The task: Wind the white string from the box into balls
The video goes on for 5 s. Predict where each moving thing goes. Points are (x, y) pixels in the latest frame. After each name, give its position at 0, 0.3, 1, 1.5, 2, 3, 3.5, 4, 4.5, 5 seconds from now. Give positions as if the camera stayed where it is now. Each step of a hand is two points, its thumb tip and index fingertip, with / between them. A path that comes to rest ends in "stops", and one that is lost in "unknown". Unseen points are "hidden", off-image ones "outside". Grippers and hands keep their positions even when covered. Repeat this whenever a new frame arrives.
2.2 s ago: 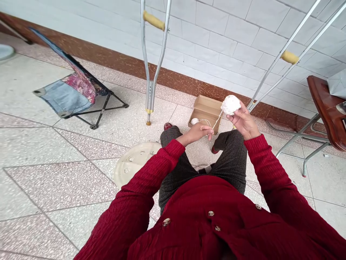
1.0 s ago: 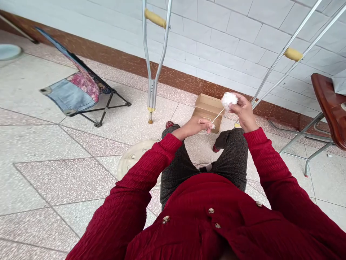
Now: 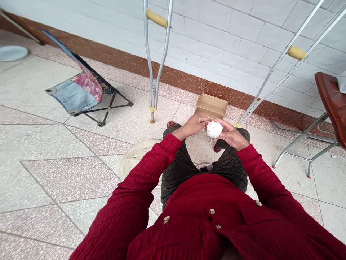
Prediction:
large white string ball: (214, 129) (219, 130) (228, 120) (230, 99) (212, 127) (225, 104) (214, 133) (223, 111) (218, 137) (222, 136)
left hand: (210, 123)/(211, 128) (211, 123)/(206, 130) (205, 124)/(200, 132) (212, 132)/(206, 141) (204, 122)/(200, 129) (214, 131)/(209, 139) (209, 121)/(205, 128) (214, 131)/(209, 139) (209, 130)/(209, 134) (205, 126)/(205, 134)
right hand: (219, 134)/(214, 120) (225, 135)/(219, 121) (229, 122)/(226, 107) (226, 101)/(230, 93) (212, 133)/(208, 121) (222, 110)/(228, 100) (219, 137)/(213, 126) (220, 117)/(223, 107) (223, 138)/(215, 130) (228, 136)/(218, 128)

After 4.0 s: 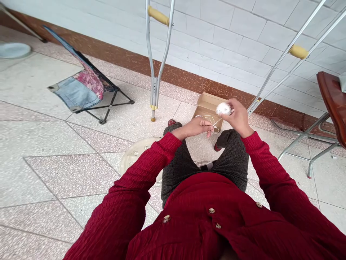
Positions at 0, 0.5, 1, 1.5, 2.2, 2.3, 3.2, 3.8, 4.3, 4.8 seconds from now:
large white string ball: (223, 109) (218, 135) (222, 134) (230, 126) (218, 109) (218, 108) (227, 102) (215, 132) (216, 123) (224, 113)
left hand: (214, 130)/(210, 137) (210, 129)/(210, 132) (206, 124)/(205, 132) (206, 127)/(202, 135) (229, 133)/(230, 124) (231, 133)/(232, 133) (213, 120)/(216, 128) (211, 122)/(204, 131) (213, 131)/(207, 139) (212, 130)/(209, 137)
right hand: (221, 116)/(223, 105) (223, 136)/(215, 129) (228, 135)/(218, 126) (233, 126)/(223, 119) (218, 116)/(219, 103) (219, 115)/(219, 101) (228, 104)/(229, 98) (219, 136)/(214, 126) (215, 128)/(216, 119) (225, 118)/(224, 109)

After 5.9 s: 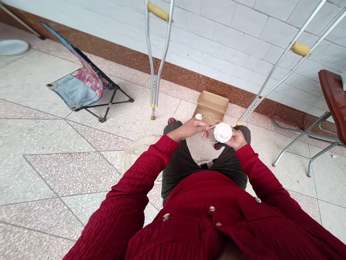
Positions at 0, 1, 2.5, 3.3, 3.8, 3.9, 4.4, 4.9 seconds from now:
large white string ball: (223, 132) (224, 124) (228, 132) (227, 131) (224, 117) (225, 111) (217, 133) (226, 112)
left hand: (211, 129)/(207, 138) (216, 131)/(219, 123) (219, 132)/(221, 128) (213, 132)/(211, 139) (214, 135)/(209, 143) (215, 137)/(210, 146) (209, 121)/(207, 128) (212, 137)/(208, 144)
right hand: (230, 132)/(219, 123) (230, 127)/(226, 118) (233, 135)/(227, 126) (232, 132)/(228, 125) (225, 119)/(228, 111) (222, 116)/(226, 107) (222, 136)/(216, 125) (226, 114)/(232, 108)

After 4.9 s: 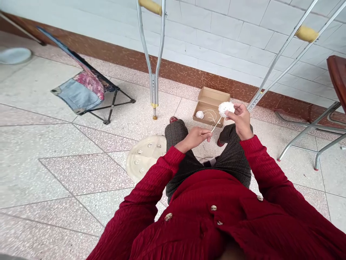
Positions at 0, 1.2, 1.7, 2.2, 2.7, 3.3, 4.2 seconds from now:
large white string ball: (227, 109) (235, 119) (241, 115) (271, 108) (256, 105) (251, 104) (285, 97)
left hand: (213, 135)/(209, 143) (200, 127)/(205, 128) (200, 131)/(199, 139) (174, 111)/(175, 113) (207, 123)/(207, 118) (224, 122)/(221, 109) (181, 113)/(183, 118)
right hand: (226, 111)/(232, 104) (238, 122)/(233, 113) (245, 118)/(244, 109) (274, 113)/(273, 103) (260, 109)/(258, 95) (255, 109)/(253, 94) (288, 103)/(291, 90)

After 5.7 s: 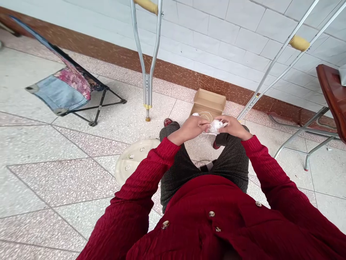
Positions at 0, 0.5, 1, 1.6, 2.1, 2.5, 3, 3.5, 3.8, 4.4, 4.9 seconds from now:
large white string ball: (217, 126) (226, 121) (231, 110) (218, 123) (224, 126) (222, 125) (224, 134) (224, 111) (214, 135) (224, 129) (254, 104)
left hand: (211, 127)/(208, 134) (213, 131)/(211, 138) (210, 132)/(210, 136) (211, 136)/(206, 144) (211, 132)/(207, 140) (213, 143)/(208, 151) (211, 136)/(208, 143) (212, 139)/(208, 148) (211, 132)/(207, 139) (204, 126)/(206, 133) (202, 132)/(200, 138)
right hand: (217, 131)/(214, 120) (232, 125)/(224, 112) (234, 113)/(233, 104) (217, 128)/(217, 117) (229, 131)/(223, 118) (220, 131)/(223, 122) (230, 136)/(223, 128) (223, 117)/(227, 107) (216, 138)/(213, 130) (229, 135)/(222, 119) (256, 108)/(255, 101)

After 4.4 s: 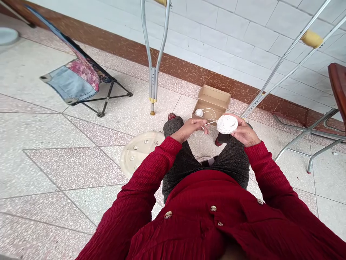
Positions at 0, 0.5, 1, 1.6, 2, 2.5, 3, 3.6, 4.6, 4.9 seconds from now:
large white string ball: (227, 124) (259, 100) (286, 89) (223, 97) (227, 98) (219, 115) (224, 102) (220, 116) (252, 103) (307, 100)
left hand: (208, 121)/(209, 128) (205, 127)/(203, 132) (181, 106)/(182, 107) (220, 103)/(223, 108) (218, 122)/(213, 129) (211, 110)/(211, 114) (214, 121)/(212, 127) (213, 117)/(213, 119) (202, 110)/(203, 115) (180, 102)/(183, 106)
right hand: (232, 130)/(226, 114) (261, 104)/(260, 97) (286, 96)/(290, 84) (224, 101)/(225, 91) (223, 104)/(228, 94) (224, 119)/(218, 108) (222, 110)/(225, 98) (224, 122)/(220, 108) (256, 106)/(247, 94) (308, 105)/(305, 87)

